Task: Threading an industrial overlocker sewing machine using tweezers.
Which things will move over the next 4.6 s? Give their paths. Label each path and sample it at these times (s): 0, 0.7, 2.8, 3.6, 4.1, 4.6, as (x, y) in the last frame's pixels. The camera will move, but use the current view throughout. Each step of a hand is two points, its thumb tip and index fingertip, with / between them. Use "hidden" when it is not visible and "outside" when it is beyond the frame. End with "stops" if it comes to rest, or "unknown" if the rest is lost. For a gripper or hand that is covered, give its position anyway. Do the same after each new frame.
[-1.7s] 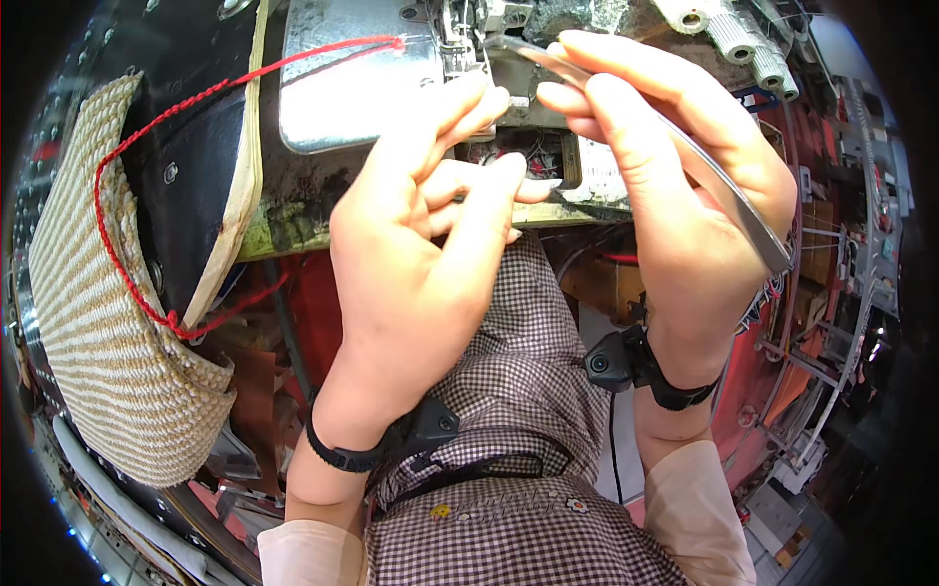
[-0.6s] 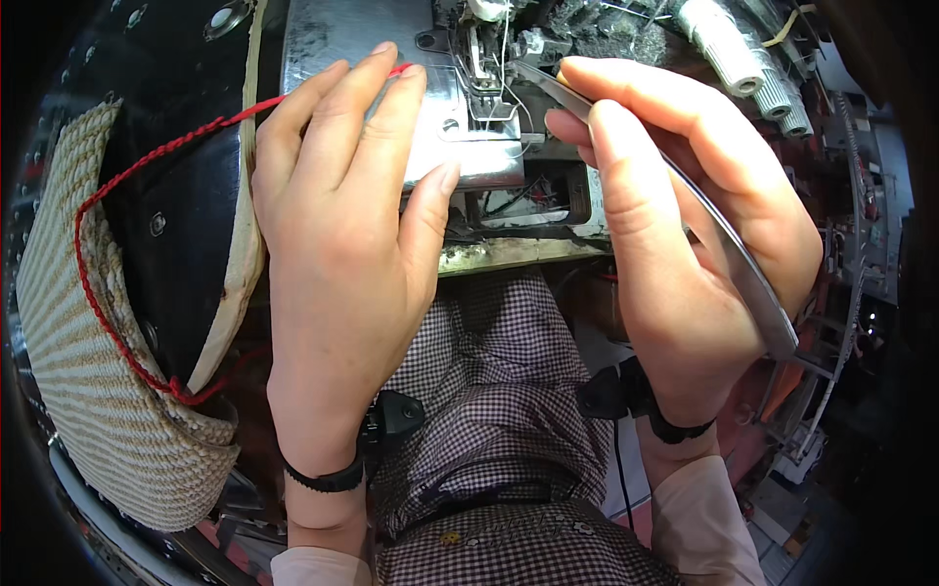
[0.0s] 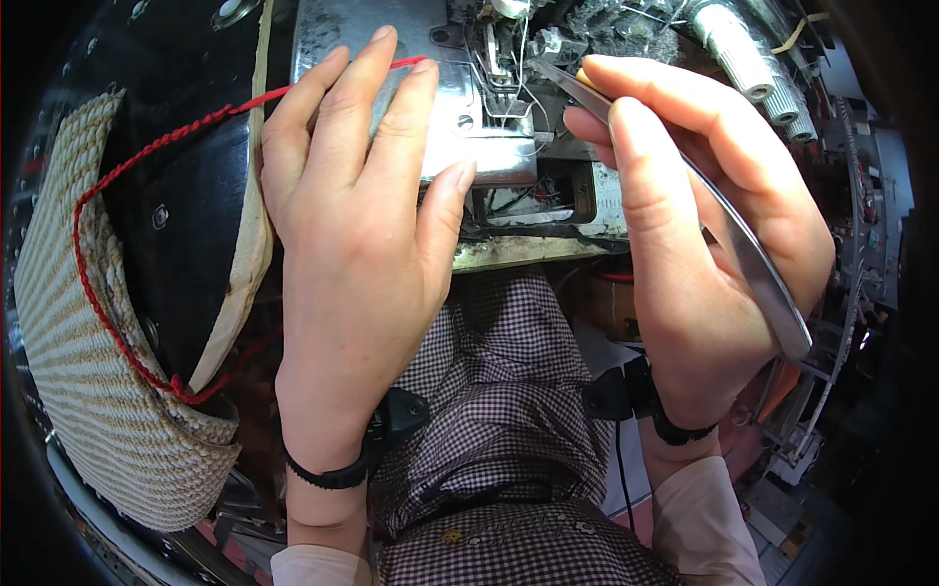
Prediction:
metal tweezers: (701, 185) (708, 182) (712, 155) (707, 155) (706, 148) (703, 145)
right hand: (631, 111)/(611, 60) (629, 103)/(603, 64) (633, 82)/(613, 46) (635, 85)/(621, 46) (628, 79)/(615, 46) (627, 77)/(615, 43)

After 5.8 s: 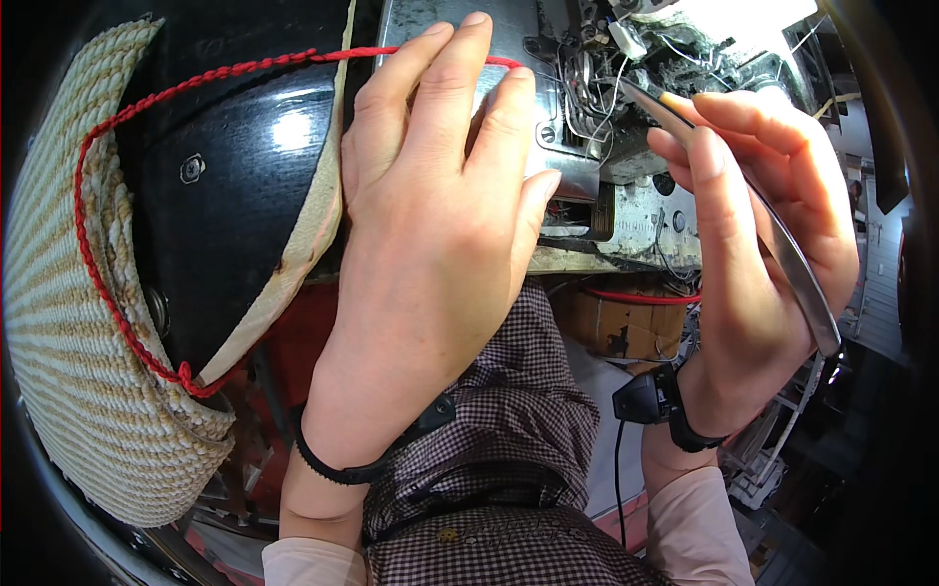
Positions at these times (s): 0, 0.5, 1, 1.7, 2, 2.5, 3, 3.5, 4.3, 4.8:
metal tweezers: (756, 193) (758, 192) (761, 192) (761, 192) (759, 189) (759, 186) (759, 183) (779, 194) (734, 188) (732, 188)

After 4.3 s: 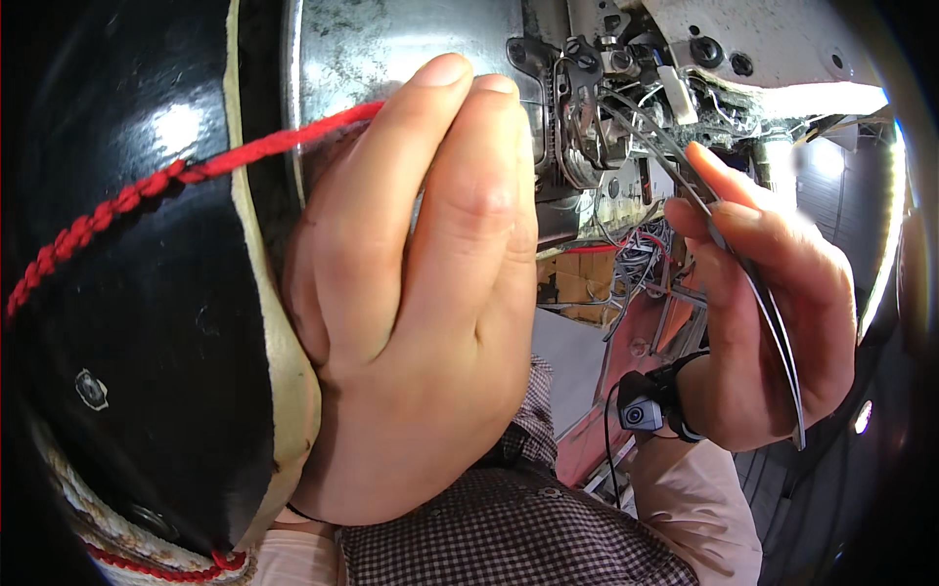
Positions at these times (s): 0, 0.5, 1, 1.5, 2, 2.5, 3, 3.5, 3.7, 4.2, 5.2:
metal tweezers: (734, 252) (736, 263) (738, 256) (744, 249) (733, 238) (738, 233) (727, 234) (730, 232) (733, 240) stops
left hand: (509, 231)/(500, 112) (486, 186)/(492, 121) (489, 192)/(485, 135) (498, 225)/(484, 121) unknown
right hand: (732, 250)/(752, 206) (714, 251)/(726, 202) (716, 244)/(728, 192) (748, 292)/(781, 229) (747, 268)/(772, 207) (743, 249)/(766, 197) (742, 252)/(766, 199) (746, 248)/(768, 198) (749, 261)/(778, 209) (751, 252)/(778, 205) (760, 265)/(793, 207)

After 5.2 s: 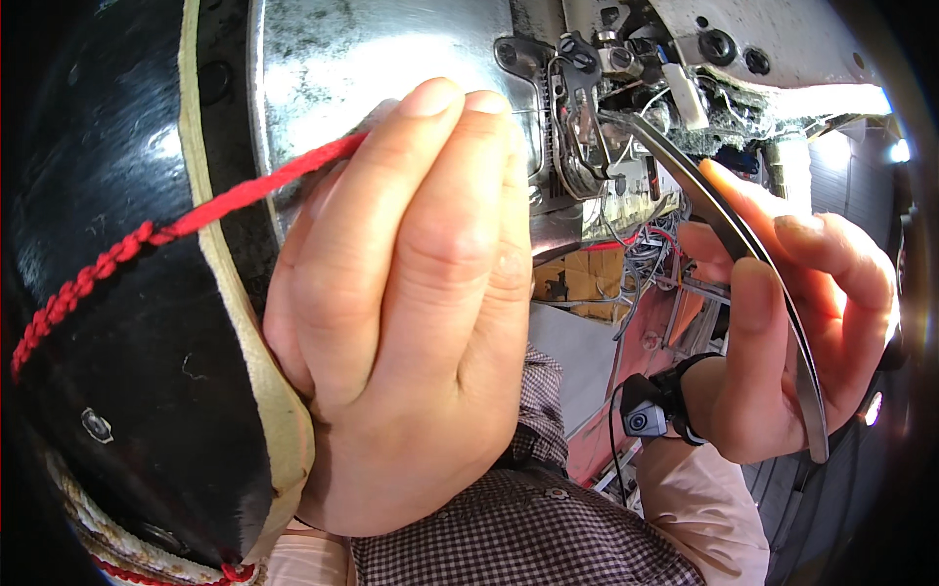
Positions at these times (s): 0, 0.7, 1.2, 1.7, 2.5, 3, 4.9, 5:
metal tweezers: (750, 243) (752, 238) (754, 241) (755, 237) (741, 259) (741, 252) (746, 483) (763, 501)
right hand: (770, 272)/(804, 211) (772, 263)/(801, 205) (775, 263)/(808, 208) (772, 265)/(806, 209) (745, 262)/(801, 225) (726, 265)/(778, 240) (760, 507)/(756, 465) (774, 543)/(762, 507)

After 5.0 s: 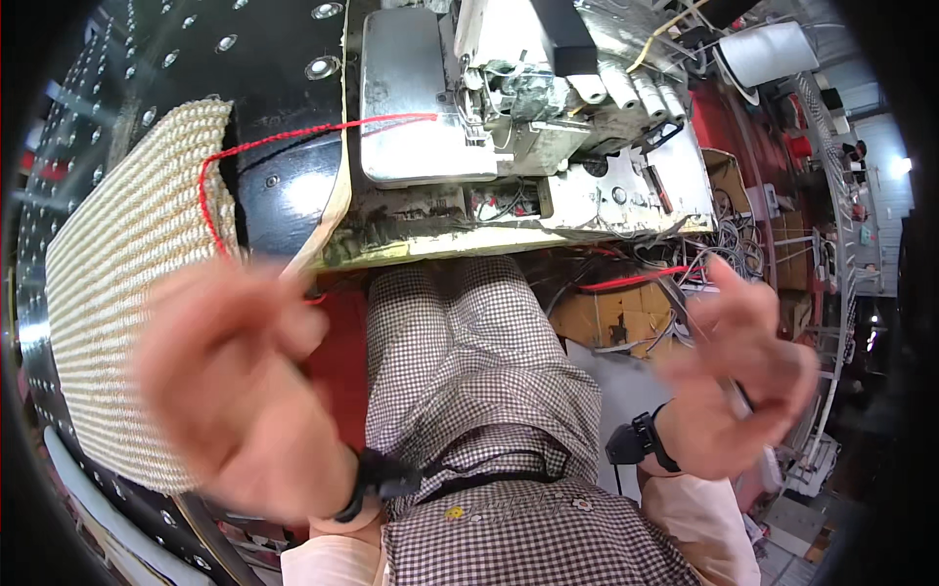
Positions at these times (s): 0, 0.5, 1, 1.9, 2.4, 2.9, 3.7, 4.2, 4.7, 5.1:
metal tweezers: (701, 344) (878, 368) (814, 478) (348, 484) (536, 230) (503, 188) (609, 223) hidden hidden hidden
white sewing thread: hidden hidden hidden hidden hidden hidden (517, 225) (478, 191) (489, 182) (492, 186)
clear-framed eyeglasses: hidden hidden hidden (245, 465) (79, 404) (116, 358) stops

